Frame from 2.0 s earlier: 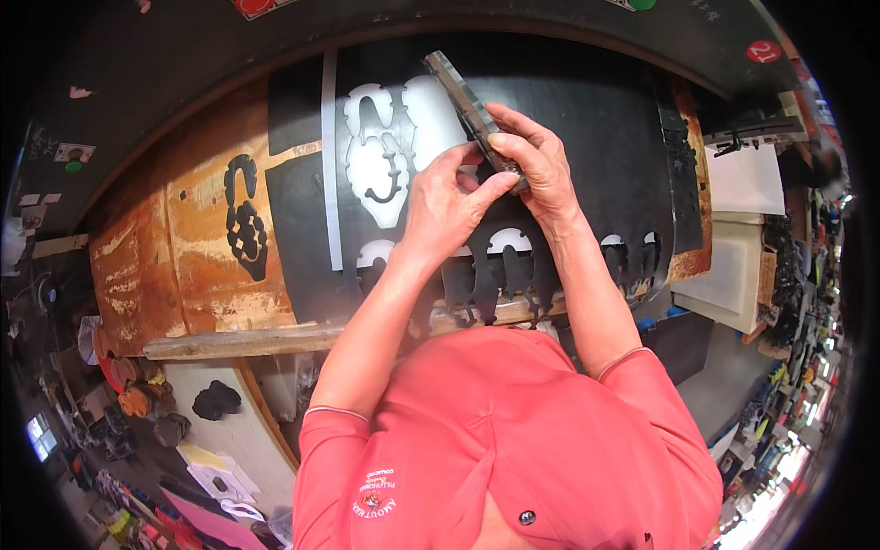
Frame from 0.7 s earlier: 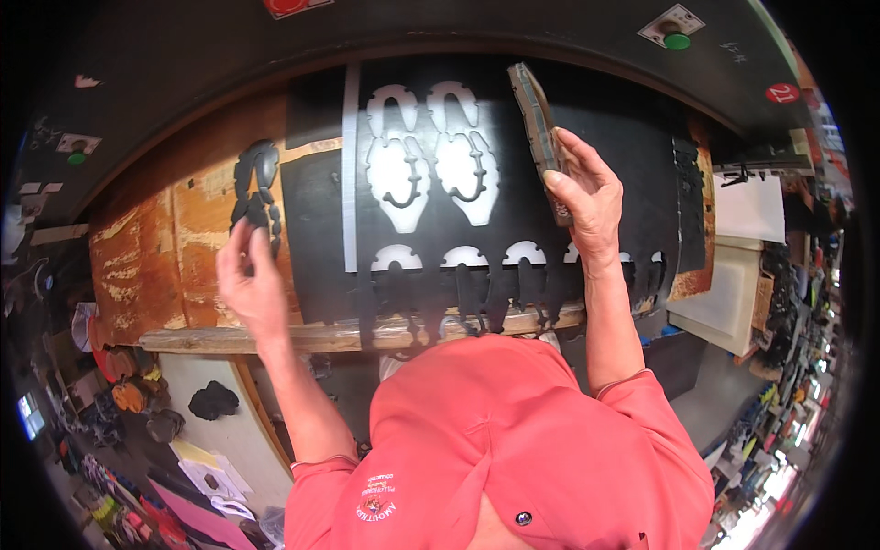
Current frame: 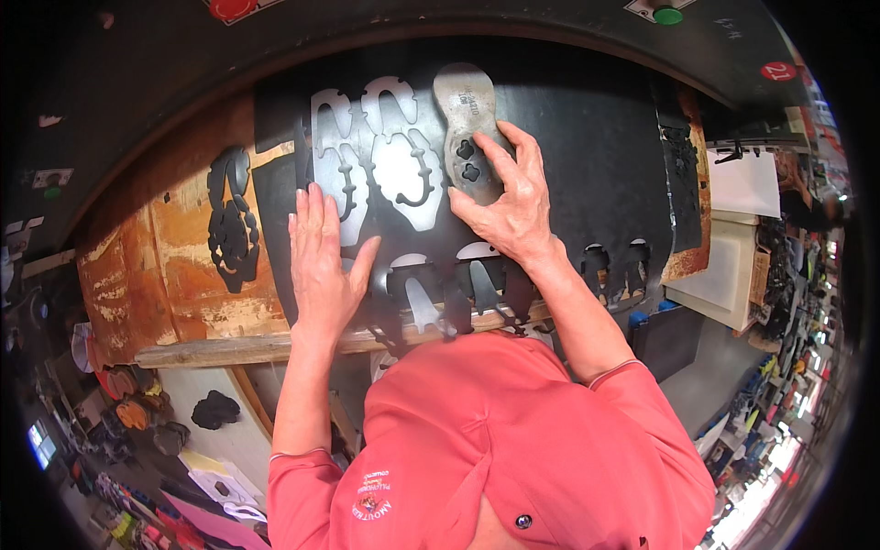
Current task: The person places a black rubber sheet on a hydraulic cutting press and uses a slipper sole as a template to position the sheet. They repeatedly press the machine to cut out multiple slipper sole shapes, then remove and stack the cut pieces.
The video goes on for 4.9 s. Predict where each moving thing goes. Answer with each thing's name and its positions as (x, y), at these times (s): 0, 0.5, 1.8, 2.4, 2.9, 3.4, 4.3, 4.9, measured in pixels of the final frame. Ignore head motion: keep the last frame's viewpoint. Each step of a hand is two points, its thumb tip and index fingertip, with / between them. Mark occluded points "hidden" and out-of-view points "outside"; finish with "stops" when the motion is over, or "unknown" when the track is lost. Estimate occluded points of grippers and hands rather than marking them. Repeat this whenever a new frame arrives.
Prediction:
sole-shaped metal cutting die: (469, 131) (471, 142) hidden (499, 261) (520, 216) (541, 219) (551, 204) (586, 193)
black rubber sheet: (461, 227) (499, 229) (586, 258) (530, 312) (530, 312) (530, 312) (530, 312) (551, 279)
wooden sliding press table: (165, 261) (168, 280) (674, 241) (231, 440) (191, 384) stops
black rubber sole cutout: hidden hidden hidden hidden (552, 291) (552, 291) (219, 265) (231, 271)
left hand: (370, 241)/(334, 192) (417, 309)/(415, 315) (379, 304)/(359, 305) (450, 342)/(442, 339) (468, 307)/(467, 291) (489, 240)/(457, 199) (204, 278)/(212, 267) (407, 285)/(386, 240)
right hand: (461, 192)/(478, 139) (465, 202)/(490, 144) (549, 284)/(553, 287) (509, 295)/(543, 237) (517, 277)/(528, 208) (556, 263)/(541, 194) (571, 251)/(551, 184) (569, 244)/(591, 188)

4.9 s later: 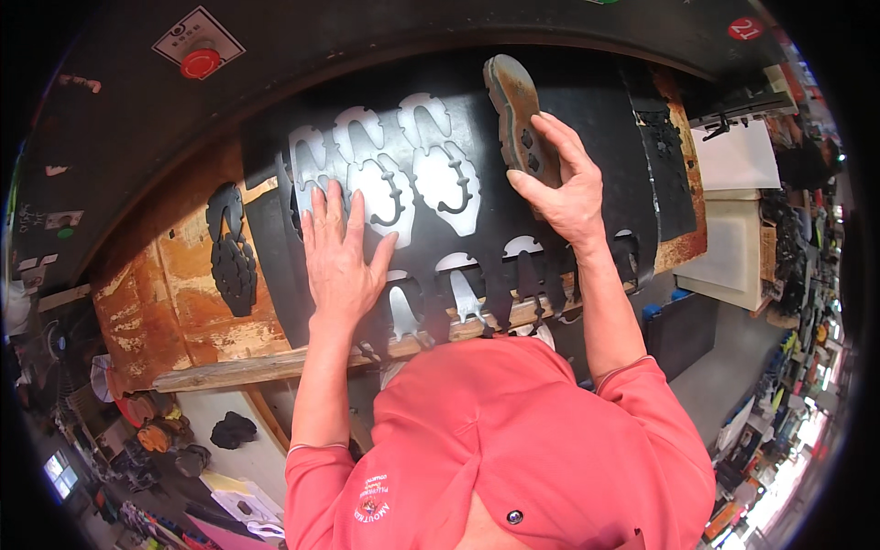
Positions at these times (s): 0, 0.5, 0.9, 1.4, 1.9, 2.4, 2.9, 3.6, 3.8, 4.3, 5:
sole-shaped metal cutting die: (520, 126) (459, 142) (453, 139) (462, 168) (462, 168) (462, 168) (462, 168) (477, 129) (485, 130) (512, 128) (517, 126)
black rubber sheet: (495, 206) (443, 235) (441, 231) (468, 225) (485, 265) (484, 261) (453, 231) (476, 202) stops
wooden sliding press table: (172, 302) (172, 302) (172, 302) (183, 345) (236, 416) (220, 387) (194, 338) (174, 285) stops
black rubber sole cutout: hidden hidden hidden hidden hidden hidden hidden (461, 152) (461, 152) (461, 132) (408, 142)
left hand: (372, 235)/(347, 191) (334, 249)/(308, 206) (334, 255)/(316, 224) (418, 292)/(412, 303) (401, 272)/(392, 286) (408, 268)/(392, 282) (426, 286)/(410, 296) (447, 228)/(435, 195) (468, 193)/(441, 158) (461, 151)/(435, 127) (342, 117)/(366, 126)
right hand: (512, 176)/(527, 124) (455, 198)/(465, 143) (447, 194)/(458, 141) (482, 167)/(494, 128) (566, 208)/(573, 214) (546, 216)/(557, 224) (548, 224)/(556, 225) (482, 177)/(488, 125) (494, 169)/(497, 121) (530, 156)/(515, 118) (541, 153)/(525, 116)

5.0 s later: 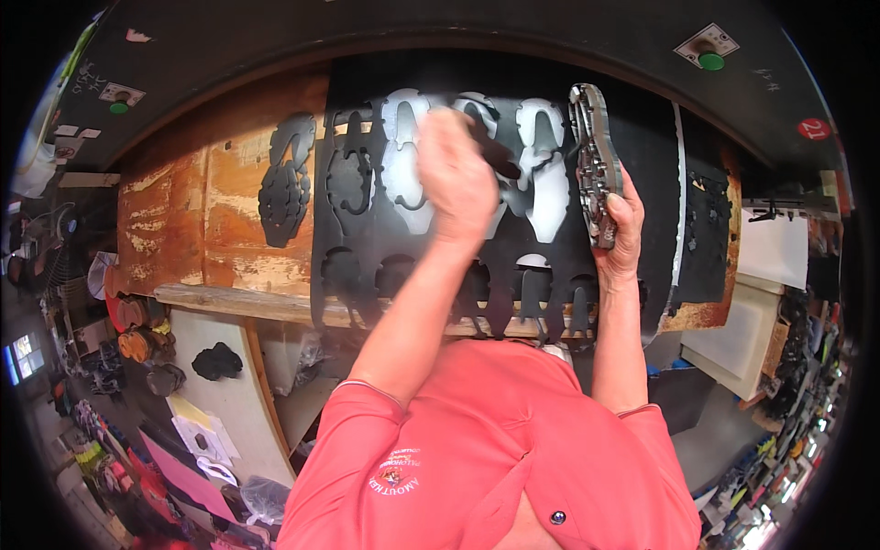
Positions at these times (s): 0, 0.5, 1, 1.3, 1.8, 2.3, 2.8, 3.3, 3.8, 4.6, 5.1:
sole-shaped metal cutting die: (594, 162) (591, 160) (601, 163) (586, 164) (580, 167) (582, 194) (579, 201) hidden hidden (575, 175) (614, 160)
black rubber sheet: (512, 234) (512, 234) (521, 231) (510, 227) (559, 286) (559, 286) (559, 286) (535, 272) (522, 241) (523, 233) (523, 233)
wooden sliding press table: (206, 213) (206, 213) (206, 213) (206, 213) (206, 213) (212, 249) (218, 271) (226, 288) (237, 300) (205, 232) (222, 195)
black rubber sole cutout: (488, 144) (292, 179) (270, 183) stops
left hand: (435, 100)/(454, 116) (267, 167)/(267, 168) (419, 198)/(411, 159) (414, 201)/(404, 159) (472, 246)/(475, 203) (536, 253)/(532, 209) (503, 305)/(506, 294) (505, 295)/(496, 293) (504, 292)/(495, 289) (512, 254)/(513, 246) (533, 182)/(537, 150)
right hand: (608, 196)/(603, 154) (604, 198)/(600, 154) (581, 208)/(606, 168) (564, 210)/(590, 169) (558, 211)/(589, 170) (568, 233)/(615, 188) (571, 231)/(614, 192) (645, 259)/(647, 255) (594, 270)/(598, 267) (565, 216)/(602, 179) (620, 188)/(619, 155)

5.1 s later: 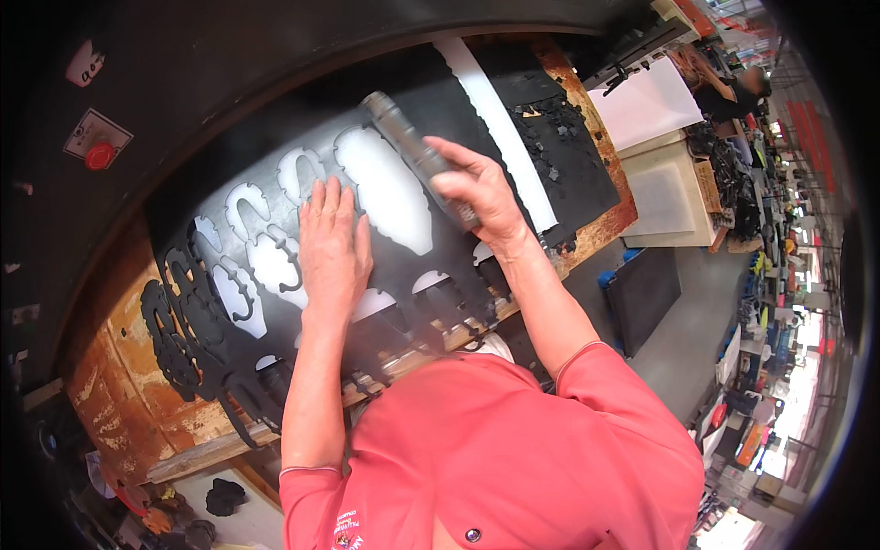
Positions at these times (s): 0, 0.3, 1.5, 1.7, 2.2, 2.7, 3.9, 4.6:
sole-shaped metal cutting die: (417, 154) (522, 140) (524, 143) (498, 130) (477, 141) (433, 153) (452, 146) (429, 147)
black rubber sole cutout: hidden (496, 132) (358, 209) (358, 209) (350, 204) (363, 196) (168, 338) (167, 346)
left hand: (358, 222)/(344, 191) (351, 224)/(338, 193) (337, 235)/(335, 216) (336, 232)/(335, 209) (320, 222)/(320, 210) (366, 205)/(344, 194) (156, 353)/(146, 341) (342, 253)/(317, 220)
right hand: (435, 179)/(423, 144) (563, 138)/(527, 117) (560, 135)/(527, 127) (493, 169)/(512, 135) (476, 185)/(496, 138) (438, 200)/(451, 152) (450, 196)/(455, 150) (433, 198)/(441, 150)

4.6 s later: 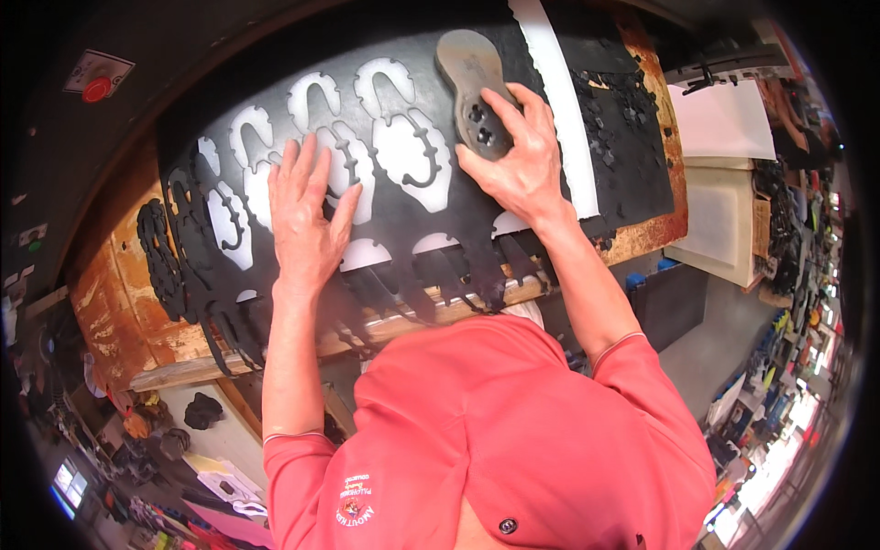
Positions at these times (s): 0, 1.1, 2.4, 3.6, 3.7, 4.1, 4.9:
sole-shaped metal cutting die: (476, 94) (487, 121) (487, 121) (526, 91) (525, 91) (529, 91) (535, 95)
black rubber sheet: (385, 206) (385, 206) (398, 185) (370, 210) stops
wooden sliding press table: (131, 302) (148, 338) (161, 352) (131, 306) stops
black rubber sole cutout: hidden hidden hidden hidden hidden (511, 89) (444, 117)
left hand: (351, 190)/(328, 150) (409, 283)/(402, 284) (419, 276)/(404, 276) (553, 162)/(524, 144) (550, 160)/(524, 144) (550, 148)/(525, 133) (408, 161)/(415, 161)
right hand: (466, 149)/(486, 97) (498, 164)/(526, 109) (530, 225)/(536, 222) (537, 112)/(527, 81) (538, 111)/(528, 80) (547, 100)/(533, 73) (545, 101)/(532, 73)

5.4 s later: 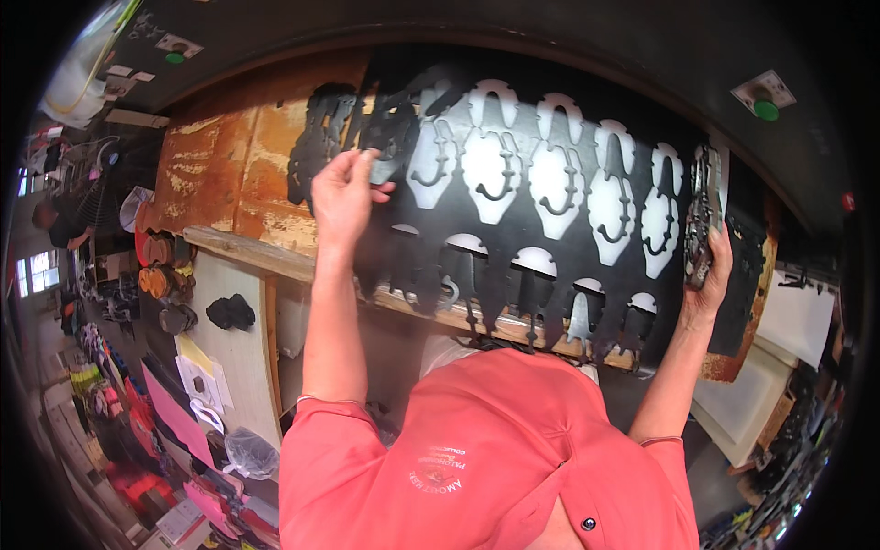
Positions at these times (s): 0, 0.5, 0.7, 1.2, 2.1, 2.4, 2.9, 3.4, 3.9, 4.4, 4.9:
sole-shaped metal cutting die: (703, 213) (704, 212) (700, 215) (674, 201) (669, 206) (670, 248) (671, 253) (607, 207) (474, 114) (468, 129) (457, 150)
black rubber sheet: (520, 220) (520, 220) (520, 220) (524, 217) (577, 176) (591, 209) (571, 205) stops
wooden sliding press table: (234, 165) (234, 165) (234, 165) (234, 165) (234, 165) (234, 165) (234, 165) (234, 165) (234, 165) (234, 165) (246, 178)
black rubber sole cutout: (392, 124) (332, 134) (328, 145) stops
left hand: (370, 154)/(379, 155) (311, 168)/(312, 182) (330, 152)/(317, 147) (526, 183)/(494, 117) (529, 233)/(512, 180) (440, 191)/(429, 156) (439, 200)/(433, 168) (444, 189)/(437, 151) (434, 192)/(438, 151) (434, 196)/(423, 150) (425, 256)/(414, 266)
right hand: (714, 230)/(708, 204) (708, 229)/(708, 204) (701, 226)/(708, 204) (649, 240)/(680, 209) (644, 243)/(673, 212) (644, 286)/(674, 254) (646, 296)/(675, 261) (581, 260)/(612, 214) (453, 162)/(477, 121) (460, 219)/(478, 139) (571, 190)/(579, 173)

